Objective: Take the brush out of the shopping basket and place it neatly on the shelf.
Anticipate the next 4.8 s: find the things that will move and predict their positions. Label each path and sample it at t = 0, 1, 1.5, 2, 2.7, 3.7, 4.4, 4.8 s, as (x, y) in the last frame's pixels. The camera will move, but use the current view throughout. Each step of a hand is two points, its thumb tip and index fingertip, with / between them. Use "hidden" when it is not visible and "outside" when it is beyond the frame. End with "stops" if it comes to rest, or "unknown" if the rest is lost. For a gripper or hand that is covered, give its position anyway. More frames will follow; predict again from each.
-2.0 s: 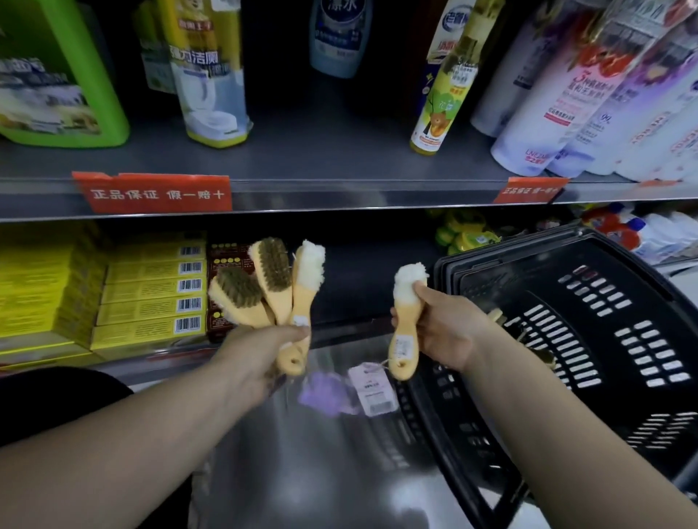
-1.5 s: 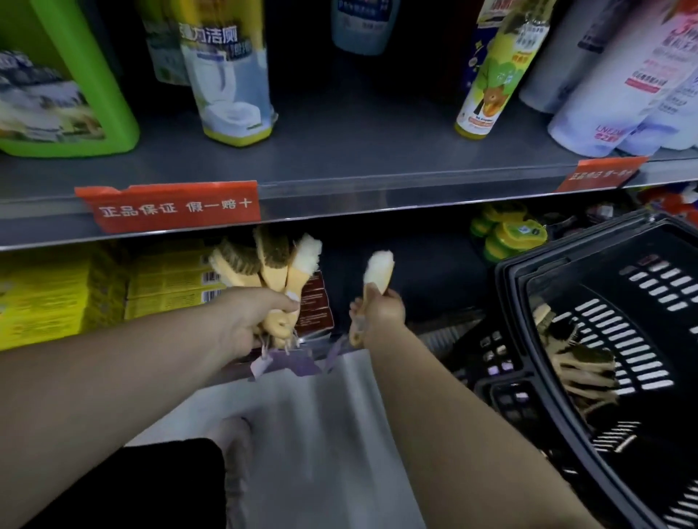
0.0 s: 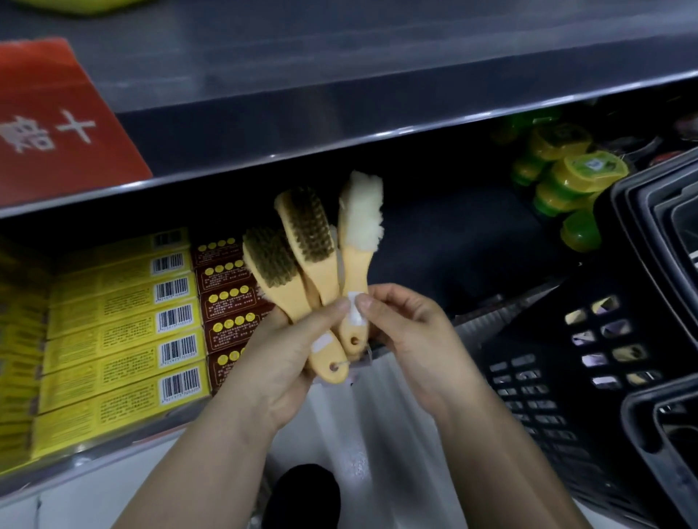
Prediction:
white-bristled wooden brush: (357, 262) (365, 266) (365, 275) (365, 275) hidden hidden (367, 268) (366, 270)
brown-bristled wooden brush: (321, 267) (318, 278) (410, 256) (396, 265) stops
brown-bristled wooden brush: hidden (297, 283) (306, 273) (322, 283) (358, 278) (418, 267) (423, 260) (423, 260)
brown-bristled wooden brush: (292, 300) (281, 304) (281, 302) (294, 305) (325, 294) (367, 293) (443, 259) (440, 260)
left hand: (352, 310)/(351, 293) (334, 306)/(325, 299) (322, 308)/(328, 291) (340, 312)/(340, 295) (365, 301)/(369, 288) (381, 298)/(381, 300) (401, 324)/(396, 318) (398, 328)/(401, 320)
right hand: (358, 297)/(347, 302) (353, 293)/(343, 303) (412, 286)/(408, 284) (407, 289)/(411, 289) (368, 316)/(355, 316) (433, 285)/(431, 288) (449, 277)/(454, 264) (448, 282)/(448, 266)

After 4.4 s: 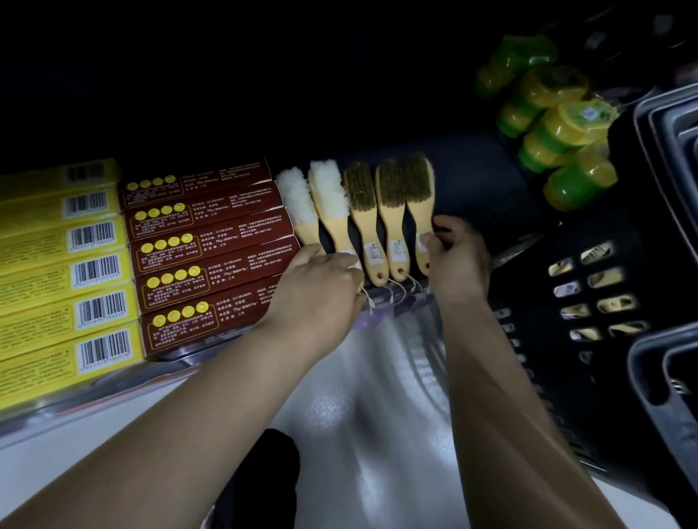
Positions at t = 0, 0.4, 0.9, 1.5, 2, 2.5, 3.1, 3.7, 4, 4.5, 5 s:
black shopping basket: (616, 316) (616, 316) (616, 316) outside outside outside outside outside stops
white-bristled wooden brush: (304, 224) (305, 224) (531, 247) stops
white-bristled wooden brush: (337, 218) (335, 219) (365, 224) stops
flat black-bristled wooden brush: hidden hidden hidden hidden hidden hidden (612, 320) outside outside outside outside
left hand: (373, 282)/(367, 276) (369, 286)/(373, 277) (551, 155)/(590, 170) outside outside outside outside outside outside outside outside
right hand: (427, 232)/(433, 218) (427, 236)/(427, 220) (647, 141)/outside outside outside outside (605, 371)/(600, 363) outside (607, 380)/(600, 340) outside outside

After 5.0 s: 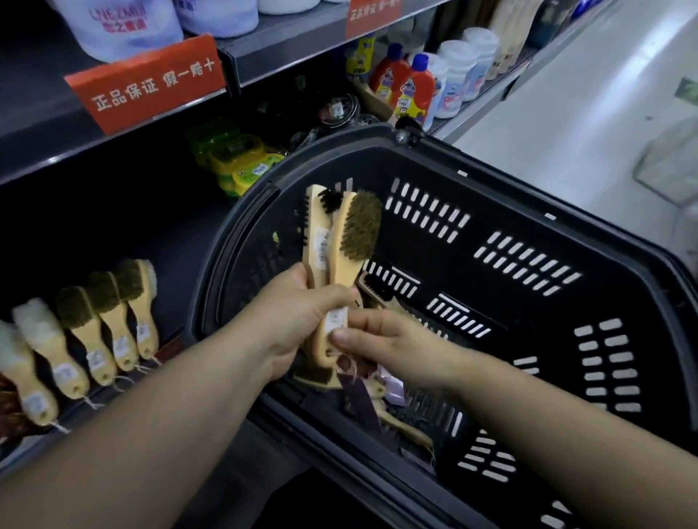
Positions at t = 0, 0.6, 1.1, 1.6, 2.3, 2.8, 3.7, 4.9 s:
flat black-bristled wooden brush: (317, 251) (295, 232) (292, 236) (295, 234) (299, 211) (262, 169) outside (35, 315)
brown-bristled wooden brush: (345, 275) (317, 252) (319, 249) (324, 254) (327, 231) (314, 202) outside (97, 313)
flat black-bristled wooden brush: hidden (373, 309) (375, 252) (355, 258) (355, 240) (350, 213) outside (193, 261)
flat black-bristled wooden brush: hidden hidden hidden hidden (377, 307) (381, 210) (134, 279) (98, 297)
left hand: (355, 293)/(348, 277) (331, 247)/(331, 251) (343, 255)/(346, 267) (362, 279)/(358, 277) (360, 260)/(360, 254) (360, 221)/(363, 213) (38, 379)/(49, 365) (115, 305)/(120, 311)
right hand: (328, 331)/(323, 351) (380, 346)/(384, 340) (373, 259)/(354, 281) (338, 293)/(347, 307) (375, 335)/(373, 342) (371, 257)/(356, 270) (160, 304)/(163, 300) (200, 275)/(198, 270)

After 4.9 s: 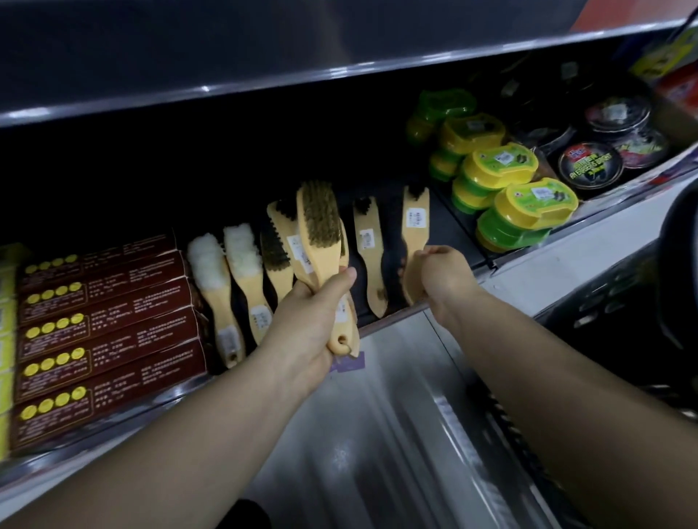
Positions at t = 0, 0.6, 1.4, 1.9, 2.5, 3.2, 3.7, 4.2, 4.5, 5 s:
flat black-bristled wooden brush: (291, 249) (292, 259) (269, 254) (444, 208) (424, 230) (427, 212) stops
brown-bristled wooden brush: (327, 267) (327, 275) (299, 267) (293, 266) (311, 275) (423, 200) (448, 221) (448, 218) (451, 210) (521, 220)
flat black-bristled wooden brush: (414, 240) (400, 243) (399, 245) (399, 245) (399, 245) (399, 245) (402, 239) (402, 240) (403, 220) (403, 220)
flat black-bristled wooden brush: (371, 254) (371, 254) (371, 254) (371, 254) (371, 254) (371, 254) (369, 240) (367, 238) stops
left hand: (353, 266)/(345, 273) (345, 275)/(341, 287) (318, 264)/(325, 275) (304, 270)/(313, 257) (314, 288)/(331, 273) (393, 246)/(392, 227) (412, 297)/(420, 273) (411, 294)/(420, 267) (400, 283)/(411, 256) (651, 294)/(649, 239)
right hand: (411, 258)/(409, 252) (408, 264)/(403, 265) (320, 283)/(304, 293) (440, 240)/(438, 231) (440, 257)/(429, 253) (429, 236)/(416, 238) (464, 241)/(461, 240) (433, 253)/(449, 243) (440, 254)/(450, 235) (684, 220)/(686, 224)

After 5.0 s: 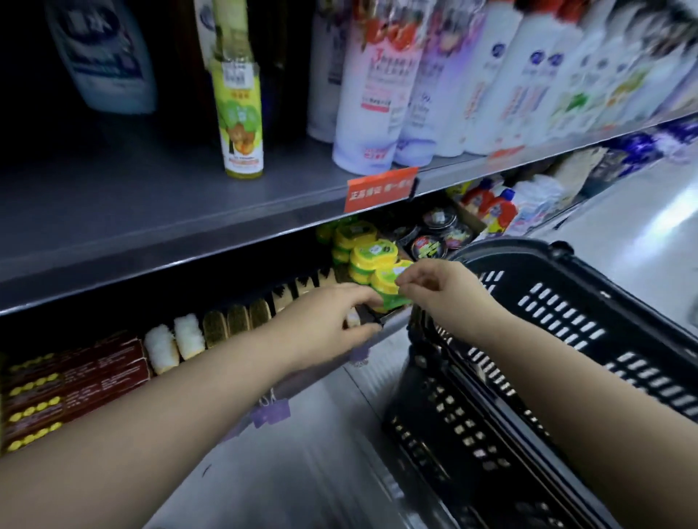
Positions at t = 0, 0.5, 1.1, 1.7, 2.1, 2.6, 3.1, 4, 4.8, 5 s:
black shopping basket: (556, 387) (658, 403) (545, 397) (552, 397) stops
brown-bristled wooden brush: (363, 292) (404, 299) hidden hidden hidden hidden hidden hidden hidden hidden
double-sided white and brown brush: hidden (503, 388) (445, 405) (505, 352) (490, 328) (479, 328) (490, 331) (523, 333) stops
double-sided white and brown brush: hidden hidden (462, 457) (462, 457) (462, 457) (420, 480) (485, 371) (511, 343) stops
left hand: (381, 322)/(388, 298) (492, 382)/(453, 385) (462, 401)/(462, 398) (485, 351)/(461, 388) (457, 335)/(459, 331) (448, 332)/(453, 333) (460, 318)/(476, 341) (523, 357)/(495, 346) (491, 346)/(505, 335) (498, 339)/(512, 340)
right hand: (400, 288)/(396, 290) (497, 427)/(490, 438) (405, 447)/(411, 438) (459, 368)/(441, 383) (426, 411)/(419, 413) (446, 499)/(436, 479) (482, 412)/(467, 393) (497, 354)/(474, 351) (498, 348)/(479, 341) (497, 347)/(476, 339)

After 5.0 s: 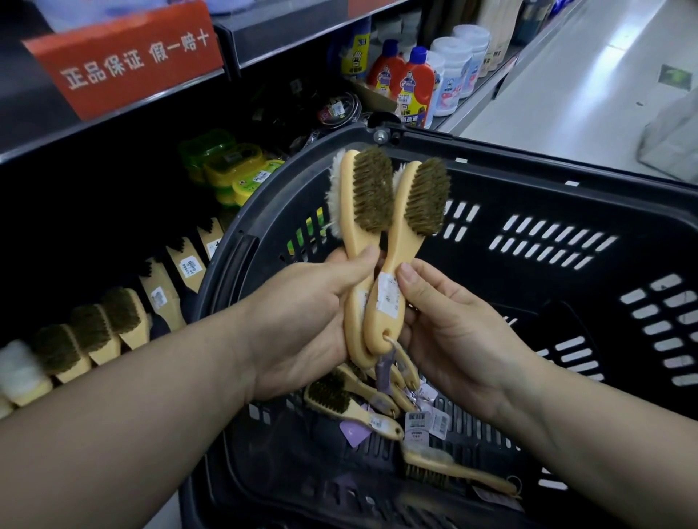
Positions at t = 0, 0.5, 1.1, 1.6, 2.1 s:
double-sided white and brown brush: (361, 251) (359, 262) (341, 266) (343, 252) (345, 249)
double-sided white and brown brush: (401, 254) (390, 272) (372, 284) (374, 271) (373, 251)
double-sided white and brown brush: (456, 470) (456, 470) (441, 464) (441, 260) (392, 269)
left hand: (392, 259)/(420, 252) (398, 276)/(417, 270) (362, 294)/(380, 279) (367, 288)/(385, 265) (414, 284)/(414, 271)
right hand: (396, 271)/(367, 268) (380, 294)/(382, 310) (446, 475)/(444, 465) (447, 236)/(408, 247) (384, 268)/(369, 274)

